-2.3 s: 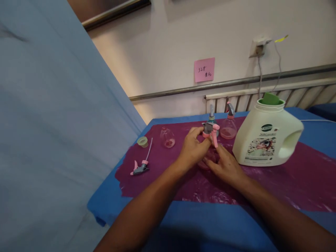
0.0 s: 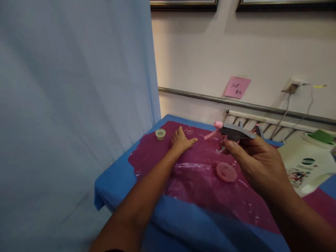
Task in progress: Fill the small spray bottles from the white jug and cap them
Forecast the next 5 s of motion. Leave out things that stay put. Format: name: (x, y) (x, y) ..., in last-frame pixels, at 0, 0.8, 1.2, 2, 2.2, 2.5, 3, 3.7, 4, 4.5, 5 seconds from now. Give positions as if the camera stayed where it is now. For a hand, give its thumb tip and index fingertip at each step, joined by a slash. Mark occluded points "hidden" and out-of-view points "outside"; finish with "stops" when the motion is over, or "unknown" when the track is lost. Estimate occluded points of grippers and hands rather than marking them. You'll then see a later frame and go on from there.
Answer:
clear pink spray bottle: (177, 137) (196, 157) (200, 159) (196, 162) (197, 161) (198, 161) (197, 160) (197, 160) (196, 161) (184, 147) (182, 136)
grey and pink spray head: (233, 132) (232, 124) (209, 140) (204, 146) (204, 144) (202, 141) (201, 140) (202, 142) (201, 141) (179, 126) (178, 122)
left hand: (196, 139)/(182, 127) (198, 165)/(196, 146) (204, 171)/(203, 146) (204, 171)/(201, 144) (204, 169)/(201, 144) (202, 169)/(203, 145) (203, 168)/(199, 144) (203, 169)/(199, 145) (203, 169)/(199, 144) (187, 148)/(181, 137) (186, 138)/(179, 129)
right hand: (225, 141)/(226, 136) (227, 132)/(229, 129) (207, 144)/(208, 138) (204, 148)/(200, 146) (204, 148)/(202, 146) (198, 148)/(204, 148) (202, 147)/(205, 138) (202, 148)/(208, 135) (198, 150)/(207, 137) (215, 180)/(211, 166) (243, 182)/(241, 184)

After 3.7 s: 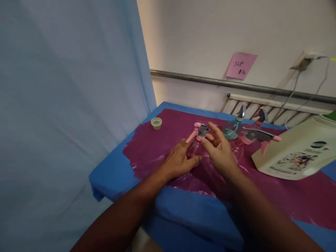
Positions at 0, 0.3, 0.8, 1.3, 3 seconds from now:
clear pink spray bottle: (237, 149) (237, 149) (237, 149) (237, 149) (230, 155)
clear pink spray bottle: (195, 150) (194, 150) (180, 136) (179, 125) (181, 129)
grey and pink spray head: (200, 131) (199, 130) (173, 114) (173, 110) (177, 112)
left hand: (201, 158)/(197, 134) (201, 158)/(197, 132) (184, 138)/(177, 126) (183, 127)/(175, 118) unknown
right hand: (200, 137)/(207, 122) (196, 139)/(206, 125) (214, 170)/(211, 155) (244, 170)/(242, 172) (240, 162)/(241, 153)

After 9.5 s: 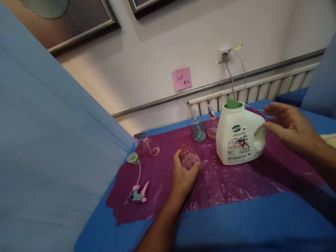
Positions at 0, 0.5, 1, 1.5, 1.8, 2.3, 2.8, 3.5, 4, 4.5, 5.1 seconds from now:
clear pink spray bottle: (189, 158) (186, 162) (174, 160) (171, 155) (169, 152) (172, 150) (172, 152) stops
white jug with green spout: (239, 135) (237, 136) (230, 138) (231, 141) (229, 141) (229, 141) (226, 143) stops
left hand: (197, 163)/(182, 150) (192, 167)/(178, 151) (180, 168)/(169, 147) (176, 165)/(167, 146) (170, 161)/(169, 141) (170, 161)/(172, 138) (168, 163)/(173, 142) (167, 166)/(172, 142) (168, 165)/(173, 143) stops
right hand: (261, 124)/(267, 107) (249, 126)/(245, 123) (239, 122)/(238, 121) (233, 125)/(236, 124) (228, 126)/(231, 125) (225, 125)/(227, 124) (221, 127)/(223, 125) (218, 129)/(218, 125) stops

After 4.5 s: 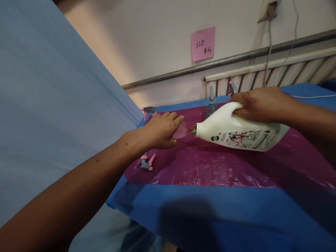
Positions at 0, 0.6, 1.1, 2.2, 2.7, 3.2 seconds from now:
clear pink spray bottle: (181, 130) (181, 130) (183, 128) (187, 123) (193, 118) (196, 113)
white jug with green spout: (240, 128) (241, 128) (243, 127) (253, 123) (266, 119) (284, 117)
left hand: (172, 140)/(183, 119) (172, 139)/(183, 122) (172, 136)/(183, 121) (175, 128)/(187, 118) (180, 119)/(191, 113) (179, 117)/(192, 107)
right hand: (233, 110)/(234, 106) (234, 110)/(235, 107) (235, 109)/(235, 106) (237, 106)/(237, 104) (241, 105)/(242, 103) (250, 104)/(252, 103)

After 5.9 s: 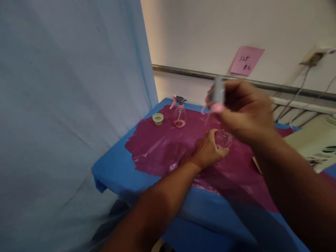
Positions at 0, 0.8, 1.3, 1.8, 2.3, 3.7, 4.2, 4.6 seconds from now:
clear pink spray bottle: (223, 139) (225, 141) (227, 143) (232, 149) stops
grey and pink spray head: (218, 94) (262, 107) (250, 126) (258, 127) (254, 131) (251, 125) (253, 126) (251, 130)
left hand: (229, 150)/(218, 132) (227, 151)/(220, 132) (231, 155)/(226, 133) (233, 157)/(234, 133) (235, 163)/(238, 132) (231, 157)/(235, 127) (231, 158)/(236, 128) (230, 161)/(236, 129)
right hand: (212, 102)/(209, 93) (247, 112)/(253, 108) (238, 131)/(239, 128) (248, 133)/(240, 132) (240, 136)/(241, 133) (243, 135)/(239, 128) (244, 134)/(242, 129) (239, 136)/(243, 129)

